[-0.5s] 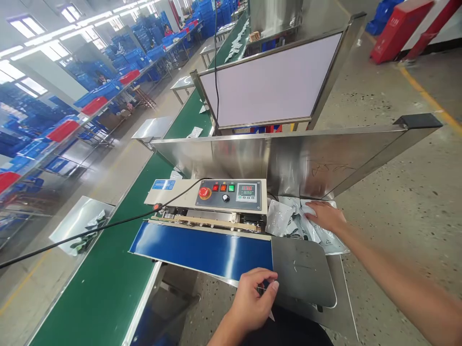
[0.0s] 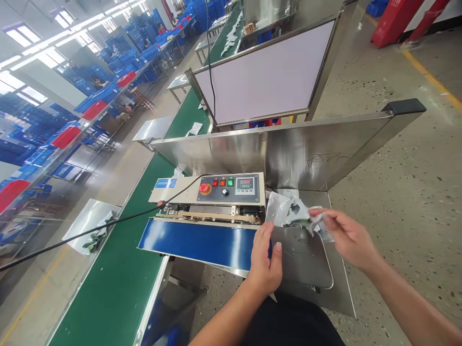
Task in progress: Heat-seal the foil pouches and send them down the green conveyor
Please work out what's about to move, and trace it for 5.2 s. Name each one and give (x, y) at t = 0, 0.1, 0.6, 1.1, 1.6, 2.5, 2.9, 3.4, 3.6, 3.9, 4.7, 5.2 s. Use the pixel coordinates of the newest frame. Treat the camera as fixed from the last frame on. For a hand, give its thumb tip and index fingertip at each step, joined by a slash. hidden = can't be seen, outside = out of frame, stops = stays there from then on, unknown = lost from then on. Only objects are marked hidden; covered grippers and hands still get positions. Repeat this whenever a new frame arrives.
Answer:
white foil pouch: (307, 221) (296, 241) (272, 251) (254, 238) (145, 222) (145, 222) (145, 222) (145, 222) hidden hidden hidden hidden
white foil pouch: hidden hidden (322, 226) (322, 226) (322, 214) (263, 245) (210, 244) (183, 234) (183, 234) (183, 234) (183, 234) hidden
white foil pouch: hidden hidden hidden hidden hidden hidden hidden (310, 214) (315, 213) (317, 213) (274, 248) (259, 242)
left hand: (277, 247)/(277, 228) (280, 245)/(280, 225) (265, 242)/(270, 245) (245, 223)/(247, 230) (233, 245)/(236, 241) (263, 227)/(265, 238) (217, 236)/(219, 233) (239, 247)/(243, 245) (260, 237)/(263, 237) (269, 238)/(271, 237) (269, 239)/(280, 248) (253, 224)/(255, 238)
right hand: (322, 215)/(311, 215) (312, 231)/(300, 231) (285, 252)/(286, 253) (282, 225)/(284, 230) (328, 210)/(329, 214) (280, 230)/(283, 239) (288, 210)/(283, 209) (310, 208)/(312, 211) (320, 206)/(322, 210) (322, 213)/(331, 206) (288, 244)/(291, 252) (271, 229)/(281, 240)

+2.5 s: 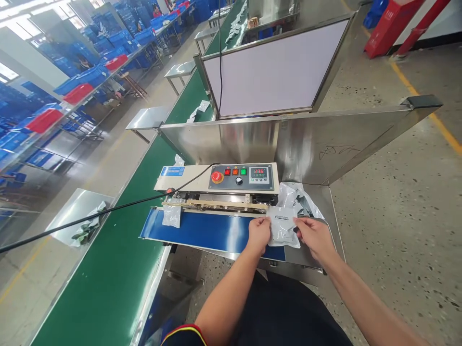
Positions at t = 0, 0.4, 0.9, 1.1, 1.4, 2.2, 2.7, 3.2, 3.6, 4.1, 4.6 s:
white foil pouch: (283, 227) (237, 223) (219, 208) (219, 208) (219, 208) (219, 208) hidden hidden hidden hidden hidden
white foil pouch: hidden hidden (314, 204) (319, 204) (321, 203) (292, 230) (272, 227) (232, 220) (205, 218) stops
white foil pouch: hidden hidden hidden hidden hidden hidden hidden (294, 191) (305, 216) (293, 237) (254, 225)
left hand: (273, 214)/(274, 225) (228, 223)/(228, 221) (252, 232)/(253, 232) (273, 223)/(273, 224) (282, 223)/(281, 224) (283, 224)/(291, 234) (264, 212)/(264, 226) (234, 230)/(237, 230) (303, 229)/(300, 213) (283, 225)/(284, 232) (243, 214)/(244, 218)
right hand: (290, 217)/(291, 226) (295, 201)/(289, 200) (313, 199)/(314, 203) (322, 198)/(322, 202) (324, 204)/(332, 198) (301, 228)/(301, 237) (281, 216)/(289, 227) (310, 188)/(308, 192) (326, 221)/(318, 220) (301, 225)/(302, 233) (294, 196)/(298, 200)

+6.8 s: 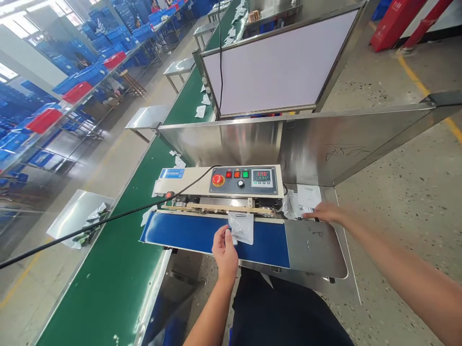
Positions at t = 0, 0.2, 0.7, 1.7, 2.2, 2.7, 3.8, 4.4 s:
white foil pouch: (241, 227) (224, 222) (224, 222) (224, 222) hidden hidden hidden hidden
white foil pouch: hidden (305, 199) (323, 237) (243, 220) (243, 220) (243, 220) (243, 220) hidden
white foil pouch: hidden hidden hidden (297, 214) (307, 211) (318, 234) (238, 228) (196, 227)
white foil pouch: hidden hidden (288, 202) (288, 202) (288, 202) (288, 202) (286, 204) (343, 241)
left hand: (227, 229)/(227, 226) (236, 231)/(237, 228) (302, 229)/(311, 234) (224, 241)/(221, 235) (250, 237)/(249, 234) (303, 229)/(308, 229) (221, 231)/(222, 230) (329, 248)/(326, 228)

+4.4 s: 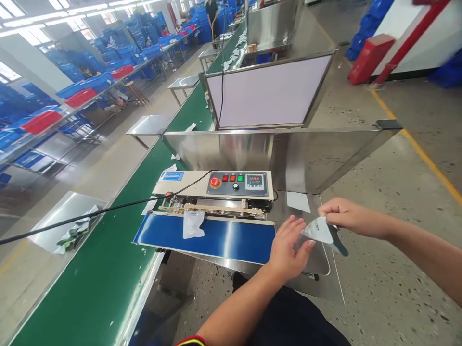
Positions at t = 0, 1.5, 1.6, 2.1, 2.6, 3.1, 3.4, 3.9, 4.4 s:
white foil pouch: (319, 231) (230, 218) (230, 218) hidden hidden hidden hidden hidden hidden
white foil pouch: hidden hidden hidden (305, 246) (353, 249) (294, 260) (277, 238) (249, 231) (222, 228)
bunch of white foil pouches: hidden hidden hidden hidden hidden hidden (115, 296) (115, 296) (92, 311)
left hand: (311, 243)/(309, 225) (250, 243)/(248, 234) (281, 240)/(279, 229) (313, 205)/(304, 198) (381, 264)/(357, 246) (298, 250)/(294, 254) (270, 223)/(267, 234) (237, 219)/(238, 224) (142, 284)/(131, 285)
right hand: (322, 222)/(338, 222) (295, 259)/(292, 235) (296, 256)/(294, 237) (310, 259)/(321, 250) (354, 254)/(384, 255) (311, 267)/(305, 262) (286, 230)/(288, 240) (265, 228)/(268, 235) unknown

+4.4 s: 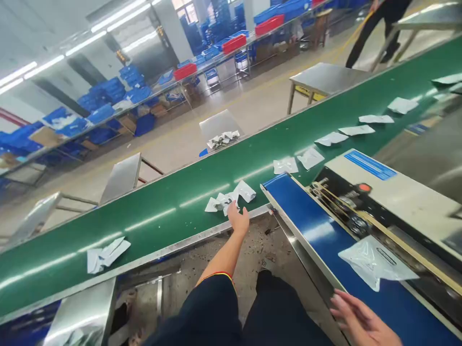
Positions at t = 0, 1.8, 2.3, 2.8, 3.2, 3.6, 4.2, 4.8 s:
bunch of white foil pouches: (230, 199) (293, 227) hidden hidden hidden hidden hidden hidden
white foil pouch: hidden hidden hidden hidden hidden hidden outside (460, 305)
left hand: (245, 208)/(237, 200) (282, 243)/(296, 229) unknown

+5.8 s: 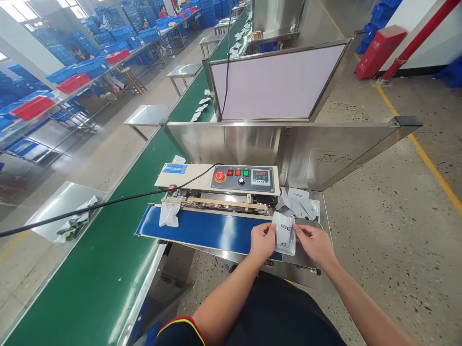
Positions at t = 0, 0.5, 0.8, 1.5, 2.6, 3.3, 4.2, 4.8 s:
white foil pouch: (284, 234) (263, 223) (242, 222) (193, 215) (193, 215) hidden hidden hidden
white foil pouch: hidden hidden hidden (296, 228) (230, 219) (230, 219) (230, 219) hidden
white foil pouch: hidden hidden hidden hidden hidden (315, 230) (272, 227) (225, 221)
left hand: (278, 223)/(279, 237) (253, 213)/(255, 220) (237, 222)/(236, 220) (290, 226)/(294, 228) (256, 227)/(257, 225) (300, 230)/(306, 233) (262, 215)/(264, 222) (262, 233)/(264, 229)
right hand: (293, 226)/(291, 230) (286, 213)/(289, 218) unknown

